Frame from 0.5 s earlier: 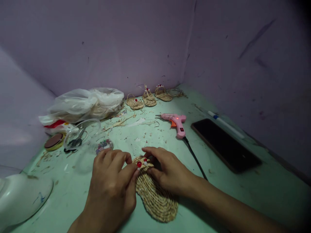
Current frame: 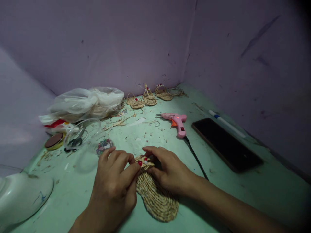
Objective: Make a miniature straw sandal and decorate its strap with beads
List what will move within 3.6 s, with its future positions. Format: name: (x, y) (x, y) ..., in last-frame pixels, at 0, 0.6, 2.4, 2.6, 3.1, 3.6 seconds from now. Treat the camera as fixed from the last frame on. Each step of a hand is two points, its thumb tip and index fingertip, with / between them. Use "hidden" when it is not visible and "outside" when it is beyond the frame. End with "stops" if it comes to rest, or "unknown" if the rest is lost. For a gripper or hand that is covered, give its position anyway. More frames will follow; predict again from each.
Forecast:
left hand: (133, 169)/(142, 169) (110, 155)/(114, 153) (138, 63)/(135, 61) (114, 165)/(112, 161) (136, 170)/(132, 161) (139, 168)/(134, 161)
right hand: (151, 169)/(142, 149) (147, 178)/(143, 150) unknown

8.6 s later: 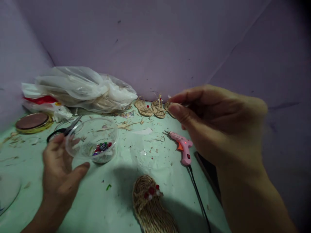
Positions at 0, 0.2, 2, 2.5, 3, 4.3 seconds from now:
clear plastic cup of beads: (95, 140) (95, 140) (124, 170) (120, 164) (99, 147) (99, 147)
small white bead: hidden hidden hidden hidden (160, 182) outside
small translucent bead: (169, 97) (179, 74) hidden hidden hidden hidden
left hand: (76, 171)/(63, 151) (108, 156)/(88, 129) (115, 177)/(112, 147) (115, 174)/(110, 147) (90, 182)/(61, 165) outside
right hand: (172, 104)/(171, 106) (173, 91)/(173, 87) unknown

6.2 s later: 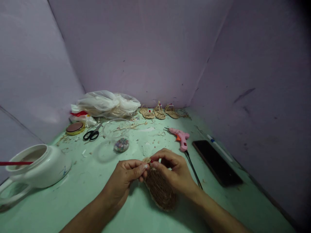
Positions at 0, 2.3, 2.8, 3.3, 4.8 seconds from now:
pink hot glue gun: (180, 136) hidden hidden (200, 169) (177, 133)
left hand: (151, 166)/(149, 171) (138, 162)/(138, 166) (138, 162)/(138, 165) (141, 162)/(141, 165) (147, 168)/(150, 169)

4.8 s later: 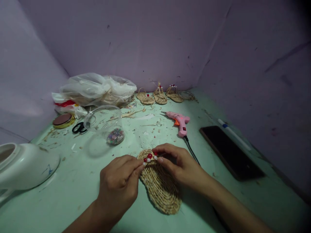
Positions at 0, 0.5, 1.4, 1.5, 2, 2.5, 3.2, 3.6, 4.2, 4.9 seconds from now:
woven straw sandal with red and white beads: (159, 183) (159, 183) (160, 182) (159, 182) (160, 182) (159, 183) (159, 182) (159, 182) (156, 175) (150, 179)
left hand: (142, 166)/(146, 166) (142, 164)/(144, 167) (139, 160)/(139, 163) (138, 160)/(139, 163) (141, 161)/(142, 164) (139, 159)/(138, 166) (143, 157)/(141, 163) (140, 155)/(139, 157) (136, 171)/(145, 161) (132, 179)/(144, 166)
right hand: (158, 159)/(151, 153) (158, 159)/(151, 153) (158, 158)/(151, 153) (158, 158)/(151, 153) (158, 158)/(151, 153) (158, 158)/(151, 153) (157, 159)/(150, 154) (158, 163)/(153, 150) (160, 165)/(154, 148) (147, 180)/(147, 145)

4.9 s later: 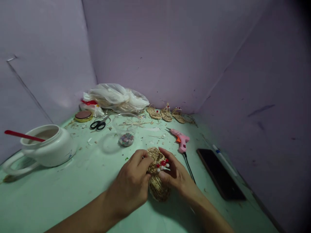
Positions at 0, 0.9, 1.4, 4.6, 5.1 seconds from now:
woven straw sandal with red and white beads: (157, 176) (158, 176) (150, 179) (144, 163) (144, 163)
clear plastic cup of beads: (124, 130) (124, 130) (124, 130) (135, 145) (139, 138)
left hand: (144, 173)/(156, 164) (145, 173)/(156, 165) (139, 165)/(151, 158) (131, 145)/(130, 129) (129, 143)/(131, 129)
right hand: (160, 172)/(158, 149) (160, 175)/(157, 150) (160, 187)/(154, 160) (139, 137)/(131, 128) unknown

